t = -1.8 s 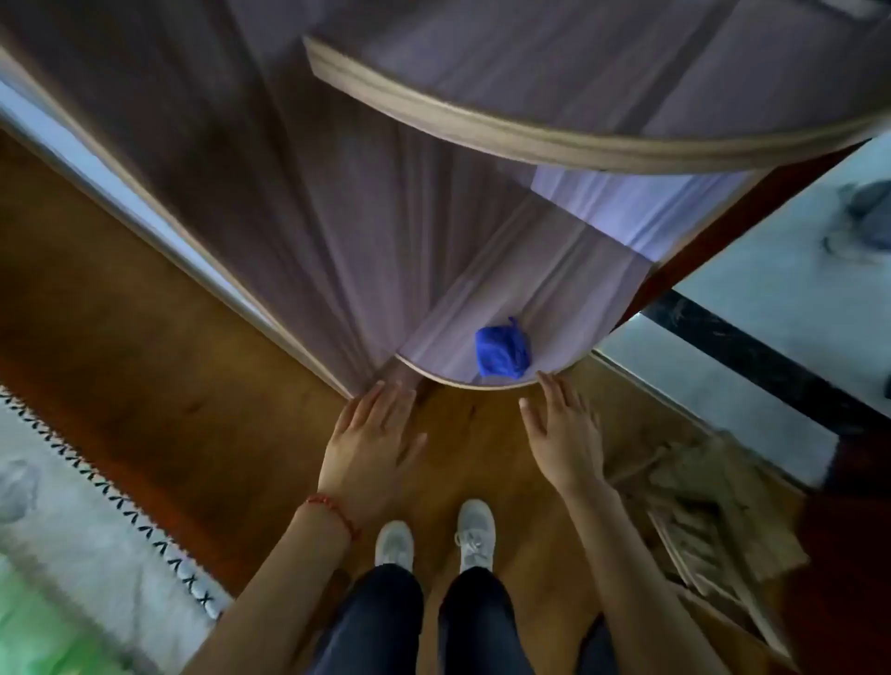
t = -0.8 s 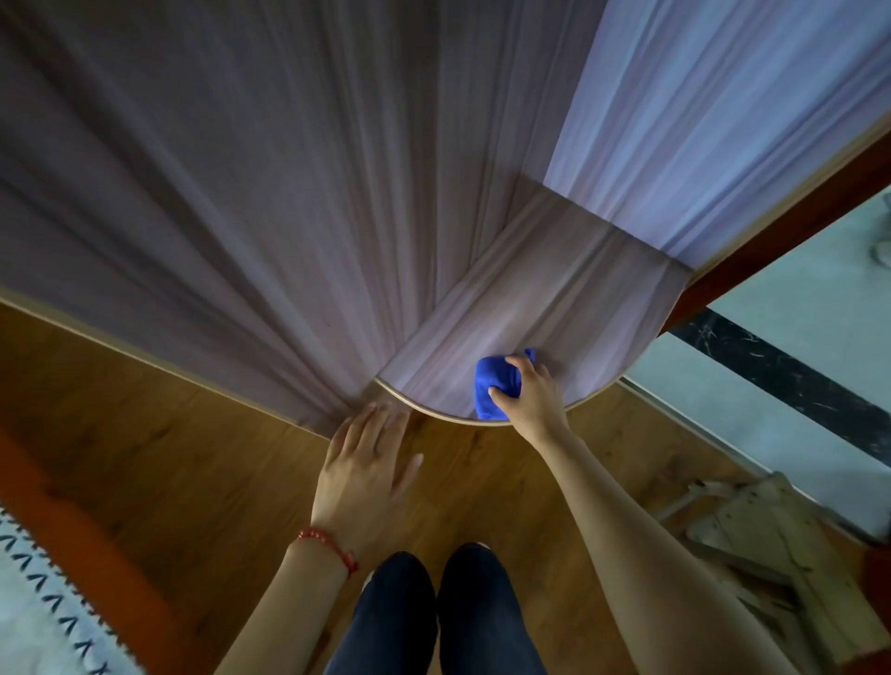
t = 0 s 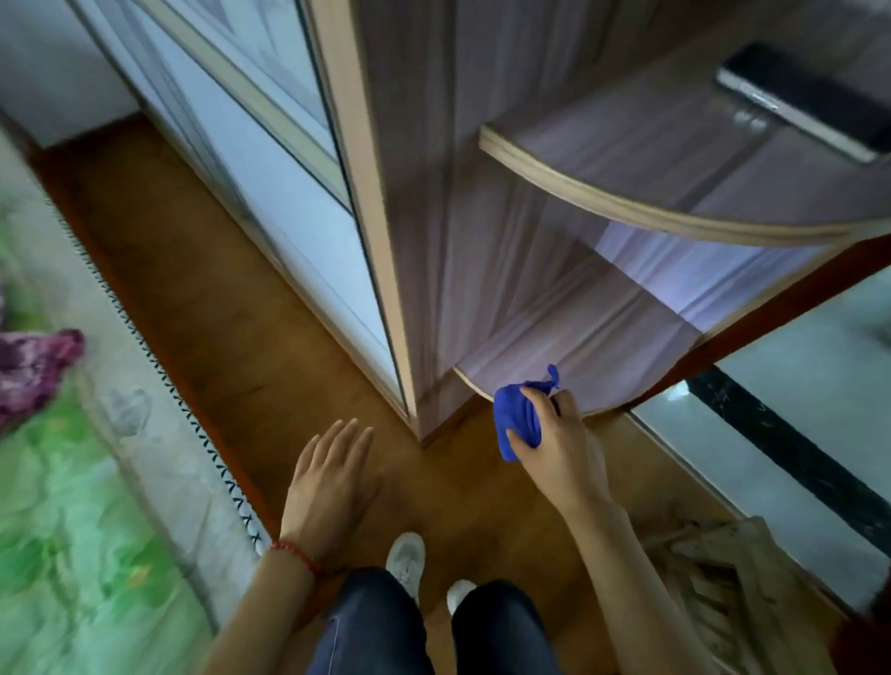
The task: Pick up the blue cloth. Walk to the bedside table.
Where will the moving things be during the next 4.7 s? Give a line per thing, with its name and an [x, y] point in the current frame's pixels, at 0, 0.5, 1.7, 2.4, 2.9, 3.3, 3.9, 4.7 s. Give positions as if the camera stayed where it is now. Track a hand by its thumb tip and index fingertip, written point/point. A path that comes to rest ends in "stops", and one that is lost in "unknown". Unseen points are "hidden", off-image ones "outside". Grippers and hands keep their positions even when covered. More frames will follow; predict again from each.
blue cloth: [522, 419] [354, 531] hidden hidden hidden hidden hidden hidden
left hand: [380, 451]/[361, 447] outside unknown
right hand: [508, 428]/[524, 386] [352, 555]/[337, 496] unknown

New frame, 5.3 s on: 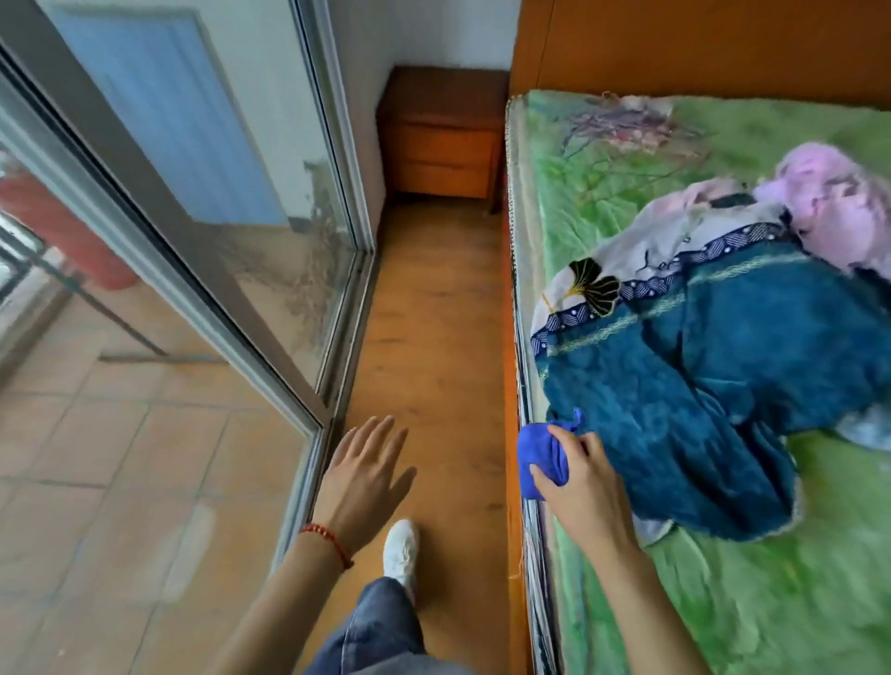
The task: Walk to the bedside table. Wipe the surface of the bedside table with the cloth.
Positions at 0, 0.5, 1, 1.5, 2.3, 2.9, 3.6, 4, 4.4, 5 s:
blue cloth: [544, 458] [515, 278] [530, 148] [531, 85] [548, 37] [509, 29] [497, 92] [497, 103] [497, 111] [497, 113]
left hand: [416, 450]/[399, 441] [411, 275]/[397, 286] [447, 145]/[430, 167] [464, 74]/[453, 97] [494, 32]/[482, 48] [460, 26]/[451, 45] [471, 83]/[465, 89] [470, 106]/[465, 108] stops
right hand: [535, 468]/[549, 429] [506, 286]/[521, 259] [525, 151]/[534, 132] [525, 88]/[537, 75] [544, 38]/[553, 30] [504, 28]/[513, 24] [493, 88]/[496, 94] [491, 100]/[498, 102] [492, 108]/[501, 111] [491, 110]/[500, 112]

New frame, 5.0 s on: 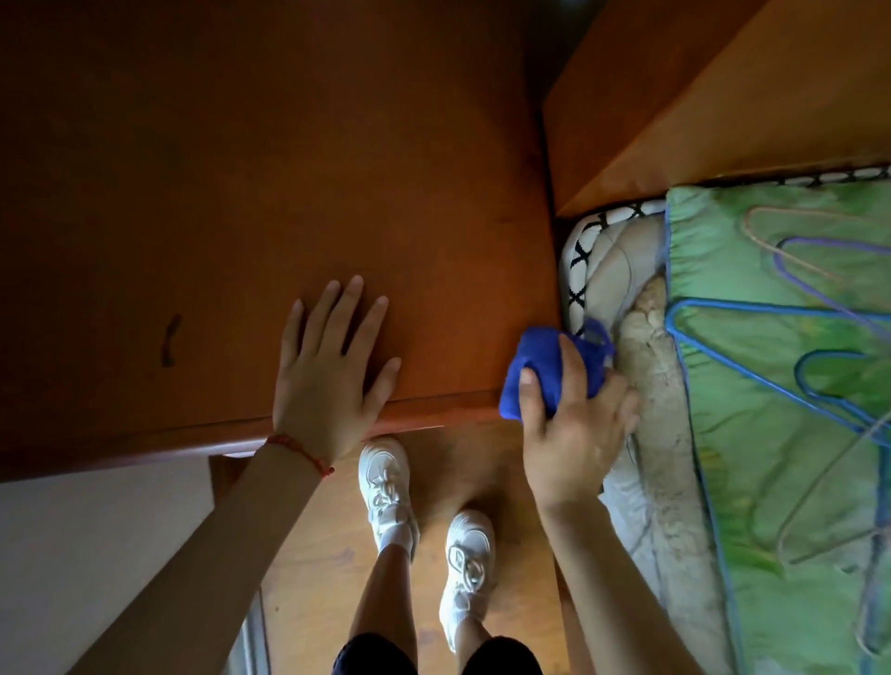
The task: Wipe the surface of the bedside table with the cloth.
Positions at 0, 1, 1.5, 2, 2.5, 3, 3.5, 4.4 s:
blue cloth: [550, 372] [514, 254] [496, 175] [483, 46] [488, 8] outside [443, 25] [461, 221]
left hand: [394, 348]/[376, 295] [389, 237]/[361, 195] [383, 224]/[362, 181] [355, 163]/[329, 130] [339, 140]/[316, 112] [339, 139]/[316, 113] [333, 154]/[312, 104] [346, 282]/[327, 239]
right hand: [523, 362]/[557, 342] [495, 243]/[538, 236] [484, 156]/[522, 161] [473, 26]/[509, 32] outside outside [410, 19]/[448, 6] [426, 219]/[468, 191]

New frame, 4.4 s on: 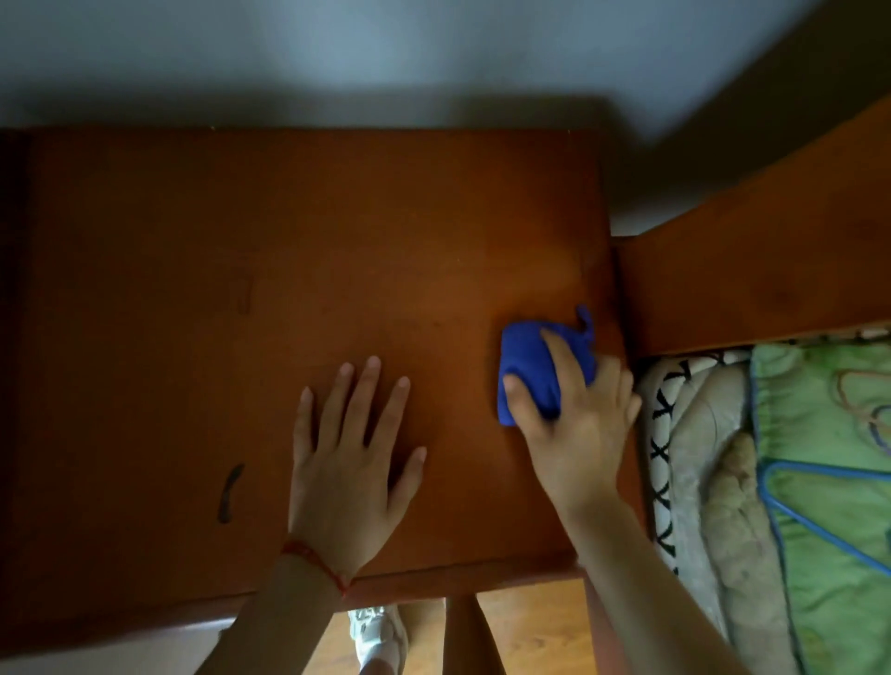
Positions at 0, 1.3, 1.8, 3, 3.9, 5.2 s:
blue cloth: [543, 369] [551, 540] [541, 558] [484, 446] [487, 289] [410, 135]
left hand: [423, 431]/[398, 375] [434, 540]/[409, 476] [393, 534]/[372, 470] [393, 446]/[377, 387] [381, 300]/[352, 249] [378, 296]/[357, 248]
right hand: [511, 370]/[546, 333] [513, 547]/[549, 498] [500, 566]/[540, 515] [445, 444]/[488, 406] [451, 281]/[487, 258] [375, 128]/[412, 106]

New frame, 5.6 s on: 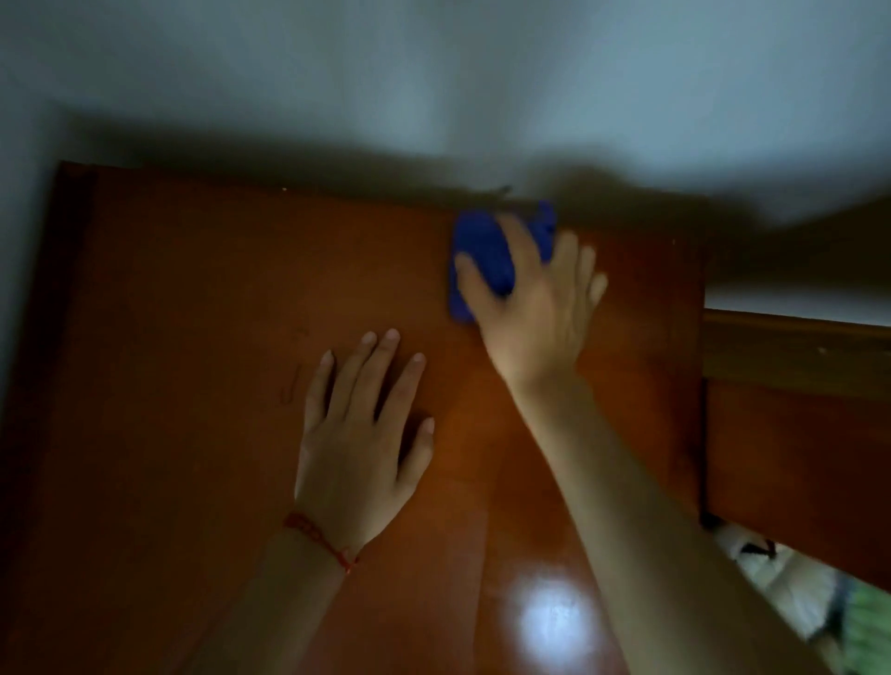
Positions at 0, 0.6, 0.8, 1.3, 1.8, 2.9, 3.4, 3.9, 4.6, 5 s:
blue cloth: [497, 262] [485, 395] [478, 419] [469, 455] [460, 540] outside outside [387, 551] [406, 381] [422, 291]
left hand: [426, 406]/[414, 348] [372, 512]/[358, 440] [371, 513]/[356, 441] [352, 595]/[343, 521] [346, 623]/[337, 544] [268, 656]/[255, 582] [269, 613]/[262, 539] [283, 575]/[270, 506] [305, 466]/[287, 402] [325, 413]/[305, 355]
right hand: [462, 252]/[506, 223] [447, 394]/[496, 353] [437, 412]/[484, 372] [430, 455]/[484, 412] [421, 547]/[472, 500] outside/[363, 640] outside/[376, 630] [340, 548]/[398, 494] [362, 380]/[417, 339] [378, 289]/[432, 255]

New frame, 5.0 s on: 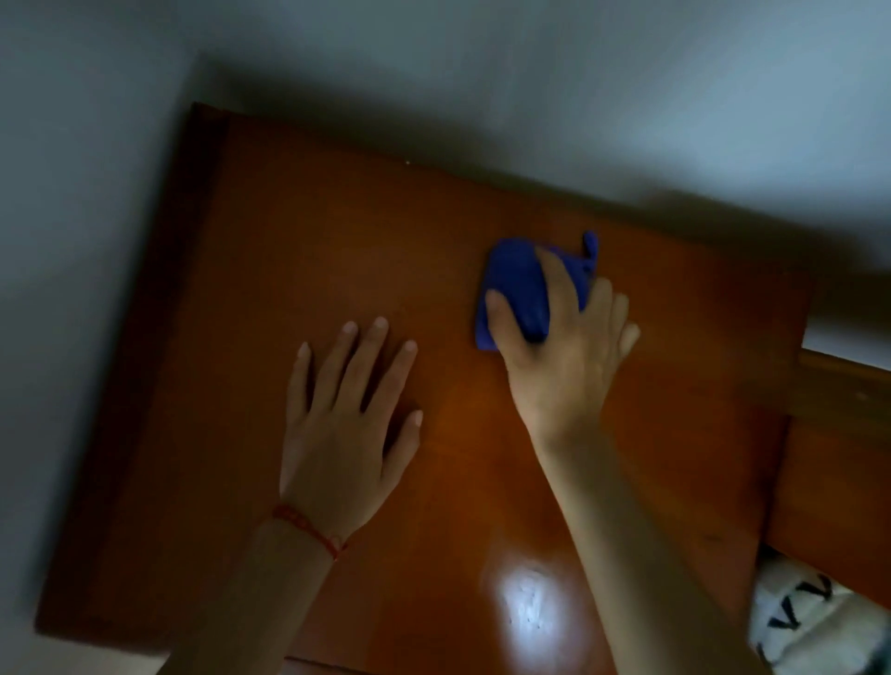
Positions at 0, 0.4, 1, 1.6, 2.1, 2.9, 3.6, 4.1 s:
blue cloth: [529, 292] [488, 210] [464, 271] [438, 300] [443, 359] [359, 587] [334, 638] [298, 569]
left hand: [419, 396]/[403, 336] [416, 399]/[406, 337] [376, 412]/[358, 351] [350, 443]/[335, 380] [285, 523]/[275, 456] [222, 609]/[216, 547] [184, 596]/[178, 527] [188, 561]/[180, 493]
right hand: [492, 284]/[541, 257] [453, 203]/[499, 165] [430, 269]/[476, 232] [394, 293]/[441, 250] [406, 351]/[464, 319] [314, 584]/[374, 537] [283, 637]/[352, 589] [249, 570]/[322, 516]

